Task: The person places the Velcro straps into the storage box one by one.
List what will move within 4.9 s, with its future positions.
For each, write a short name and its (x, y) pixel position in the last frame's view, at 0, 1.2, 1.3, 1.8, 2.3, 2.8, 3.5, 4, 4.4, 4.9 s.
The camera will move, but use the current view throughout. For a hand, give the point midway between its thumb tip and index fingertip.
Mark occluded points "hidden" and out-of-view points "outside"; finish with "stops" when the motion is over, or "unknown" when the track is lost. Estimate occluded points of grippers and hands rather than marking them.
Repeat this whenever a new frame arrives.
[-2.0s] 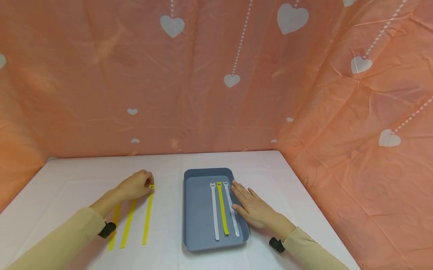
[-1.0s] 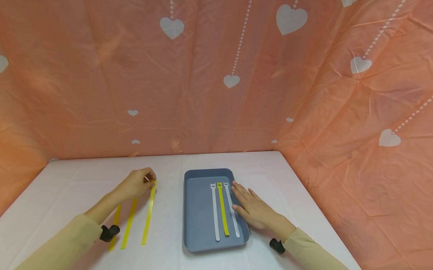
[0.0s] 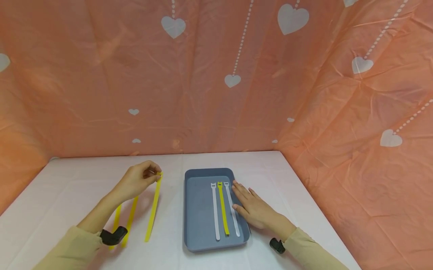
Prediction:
yellow Velcro strap: (154, 207) (179, 183) (182, 186) (196, 195) (201, 204) (204, 207) (207, 208) (208, 209) stops
left hand: (157, 176) (178, 158) (180, 159) (195, 169) (200, 174) (202, 177) (204, 180) (204, 182) (205, 184) (207, 187)

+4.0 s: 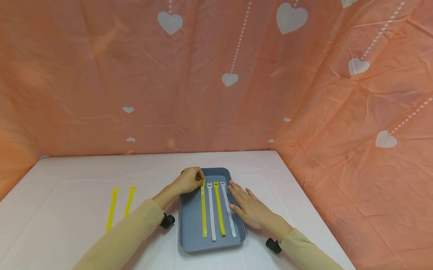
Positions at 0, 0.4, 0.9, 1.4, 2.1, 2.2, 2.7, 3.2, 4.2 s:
yellow Velcro strap: (127, 211) (127, 211) (127, 211) (127, 211) (127, 211) (127, 211) (127, 211) (127, 211) (126, 225)
left hand: (200, 182) (201, 184) (203, 186) (203, 185) (194, 174) (191, 173) (166, 177) (142, 183) (130, 193)

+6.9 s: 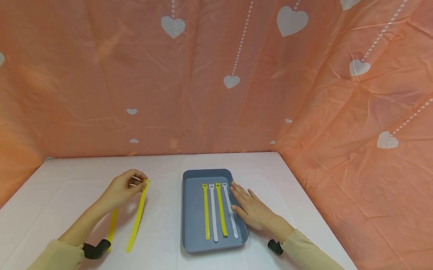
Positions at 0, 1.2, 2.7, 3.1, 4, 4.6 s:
yellow Velcro strap: (139, 216) (176, 206) (196, 209) stops
left hand: (144, 183) (176, 174) (193, 180) (194, 182) (197, 184) (196, 185)

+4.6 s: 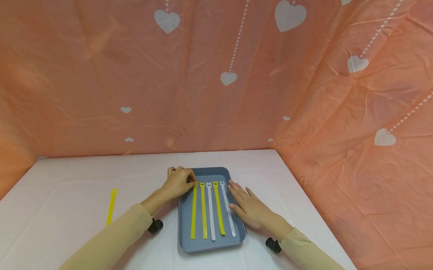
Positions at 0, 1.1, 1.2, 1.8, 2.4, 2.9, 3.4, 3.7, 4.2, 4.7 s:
left hand: (193, 184) (193, 184) (193, 183) (192, 175) (173, 167) (147, 173) (126, 184) (117, 189) (114, 194) (113, 193)

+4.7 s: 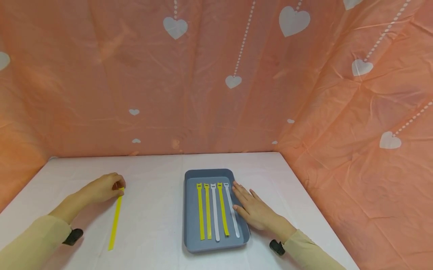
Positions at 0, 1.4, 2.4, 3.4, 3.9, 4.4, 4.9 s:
yellow Velcro strap: (116, 219) (120, 218) (133, 211) (165, 200) (184, 192) (198, 203) (198, 210)
left hand: (120, 193) (124, 189) (130, 180) (152, 167) (172, 164) (189, 173) (193, 181)

